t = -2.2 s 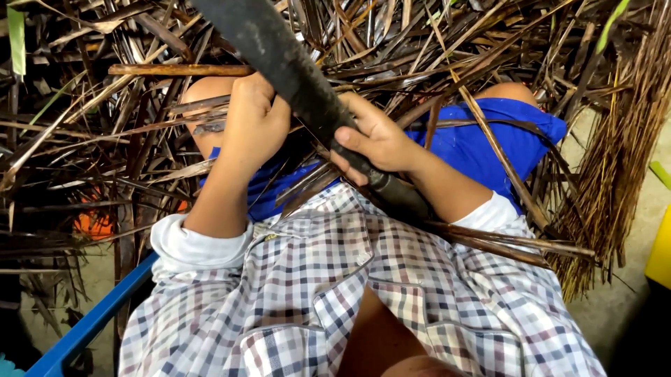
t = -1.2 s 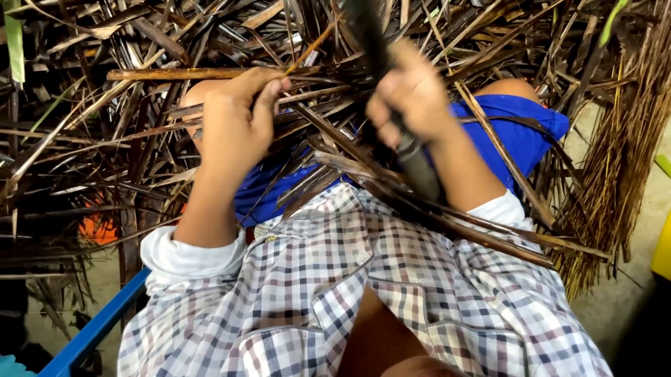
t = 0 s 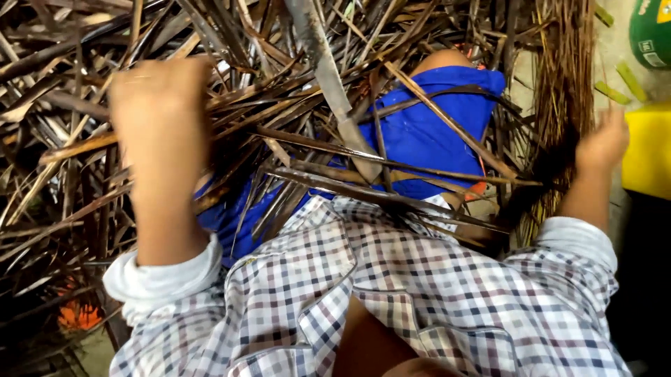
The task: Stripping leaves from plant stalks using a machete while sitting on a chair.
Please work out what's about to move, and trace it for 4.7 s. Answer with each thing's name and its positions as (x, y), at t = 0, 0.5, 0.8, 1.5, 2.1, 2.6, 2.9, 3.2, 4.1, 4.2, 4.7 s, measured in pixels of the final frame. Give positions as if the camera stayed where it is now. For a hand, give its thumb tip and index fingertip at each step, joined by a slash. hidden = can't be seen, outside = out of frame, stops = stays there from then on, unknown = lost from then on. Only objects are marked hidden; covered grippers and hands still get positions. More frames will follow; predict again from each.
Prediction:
machete with dark blade: (320, 58) (320, 58) (320, 58) (320, 58) (320, 58) (320, 58) (320, 58) (320, 58) (301, 53) (269, 72) (268, 92)
brown palm leaflet with thin midrib: hidden hidden hidden (203, 20) (232, 25) (227, 17) (168, 23) (180, 26) (229, 38) (232, 39) (252, 45)
left hand: (194, 83)/(203, 86) (165, 38)/(179, 31) unknown
right hand: (606, 128)/(601, 108) (579, 171)/(599, 167) (565, 75)/(573, 56) (337, 88)/(348, 76) (335, 85)/(347, 75) (252, 40)/(254, 52) (265, 72)/(265, 57) (349, 44)/(353, 42) (326, 114)/(322, 106) (318, 133)/(307, 127) (319, 146)/(305, 147)

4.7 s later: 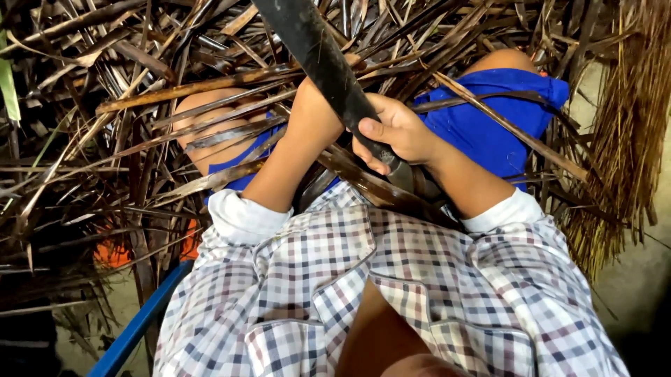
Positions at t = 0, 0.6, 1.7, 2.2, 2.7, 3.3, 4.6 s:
machete with dark blade: (320, 58) (318, 64) (416, 50) (322, 60) (319, 63) (377, 50) (405, 41)
brown palm leaflet with thin midrib: (310, 10) (335, 19) (378, 32) (372, 33) (374, 41) (371, 35) (369, 25)
left hand: (342, 81)/(343, 88) (303, 69)/(311, 86) (325, 86)/(331, 100) (332, 84)/(346, 93) (334, 90)/(344, 102) (330, 87)/(339, 83) (316, 83)/(318, 79)
right hand: (360, 123)/(346, 122) (361, 129)/(352, 128) (415, 75)/(432, 2) (355, 120)/(344, 61) (353, 115)/(342, 62) (385, 84)/(396, 24) (408, 61)/(412, 16)

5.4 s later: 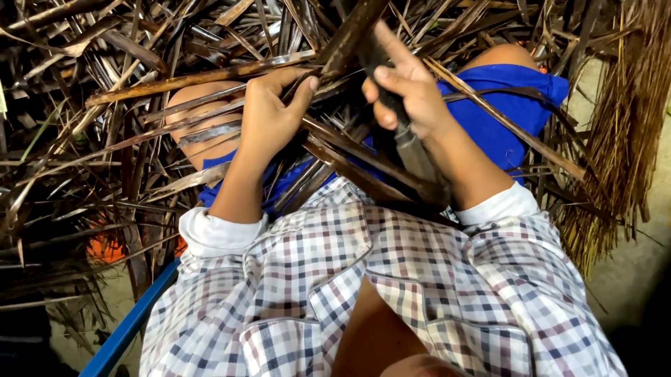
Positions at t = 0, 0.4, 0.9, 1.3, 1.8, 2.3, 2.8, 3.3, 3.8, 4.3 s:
machete with dark blade: (372, 52) (414, 34) (305, 61) (428, 34) (396, 47) (392, 46) (457, 26) (494, 30) (519, 30) (456, 40)
brown palm leaflet with thin midrib: (354, 31) (366, 56) (354, 28) (381, 52) (366, 49) (351, 56) (370, 77) (274, 104) (273, 113) (367, 48)
left hand: (315, 77)/(320, 74) (306, 79)/(309, 79) (314, 78)/(321, 74) (280, 100)/(280, 97) (329, 87)/(343, 76) (293, 103)/(312, 89) (211, 131)/(228, 120) (49, 183)/(71, 159) (20, 217)/outside (288, 71)/(301, 62)
right hand: (379, 76)/(378, 24) (413, 39)/outside (348, 115)/(336, 60) (417, 31)/outside (395, 62)/(408, 3) (394, 63)/(398, 12) (462, 8)/(457, 16) (501, 4)/outside outside (449, 94)/(475, 56)

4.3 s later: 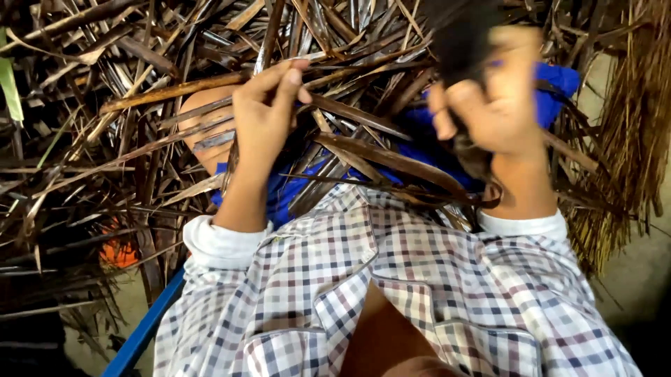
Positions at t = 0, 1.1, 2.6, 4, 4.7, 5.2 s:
machete with dark blade: (461, 37) (427, 46) (381, 45) (375, 56) (341, 53) (398, 47)
brown palm leaflet with thin midrib: (372, 47) (369, 66) (410, 45) (351, 86) (332, 93) (362, 71)
left hand: (296, 71)/(308, 62) (321, 116)/(336, 118) (361, 79)/(364, 80) (323, 103)/(336, 104) (313, 107)/(318, 109) (341, 106)/(338, 91)
right hand: (455, 90)/(481, 52) (432, 88)/(440, 7) (409, 116)/(410, 36) (401, 116)/(399, 38) (390, 129)/(376, 47) (411, 109)/(424, 24)

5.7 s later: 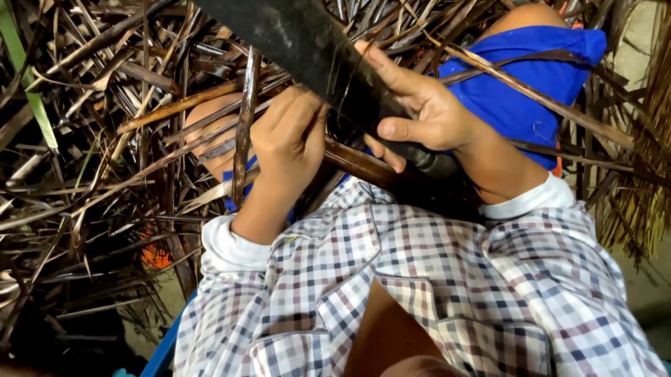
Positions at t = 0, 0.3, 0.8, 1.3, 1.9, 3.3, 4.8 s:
machete with dark blade: (315, 54) (431, 31) (442, 22) (462, 22) (480, 16) (449, 28) (363, 47)
brown palm leaflet with thin midrib: (367, 49) (353, 55) (352, 58) (362, 64) (350, 74) (243, 88) (420, 17)
left hand: (320, 98)/(326, 99) (299, 112)/(300, 101) (278, 132)/(277, 124) (271, 152)/(274, 141) (232, 171)/(242, 162) outside/(18, 190) (342, 77)/(348, 72)
right hand: (382, 132)/(365, 52) (434, 76)/outside (444, 59)/outside (461, 46)/outside (483, 19)/(473, 9) (447, 84)/(426, 42) (391, 114)/(380, 18)

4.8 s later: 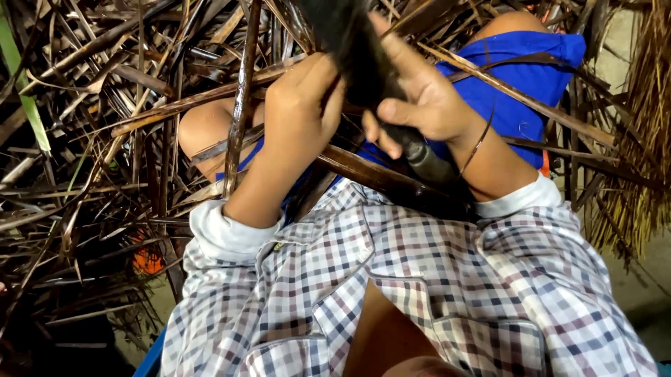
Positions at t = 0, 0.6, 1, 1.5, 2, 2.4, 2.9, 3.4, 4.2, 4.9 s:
machete with dark blade: (354, 47) (291, 62) (391, 37) (284, 61) (274, 63) (403, 29) (389, 21) stops
brown palm leaflet with thin midrib: (409, 19) (343, 51) (318, 46) (330, 54) (320, 54) (294, 32) (373, 70) outside hidden hidden
dark brown palm leaflet: hidden hidden hidden hidden hidden hidden hidden hidden outside (265, 8)
left hand: (334, 76)/(341, 71) (302, 82)/(302, 112) (271, 100)/(281, 89) (284, 95)/(297, 95) (274, 95)/(288, 92) (250, 93)/(258, 80) (311, 102)/(322, 93) (273, 66)/(273, 60) (278, 30)/(277, 6) (301, 30)/(278, 18)
right hand: (382, 113)/(371, 20) (361, 130)/(334, 60) (397, 71)/(384, 23) (349, 121)/(321, 91) (345, 125)/(320, 97) (396, 29)/(397, 15) (426, 72)/(414, 67) outside (582, 20)/(579, 21) (393, 34)/(411, 27)

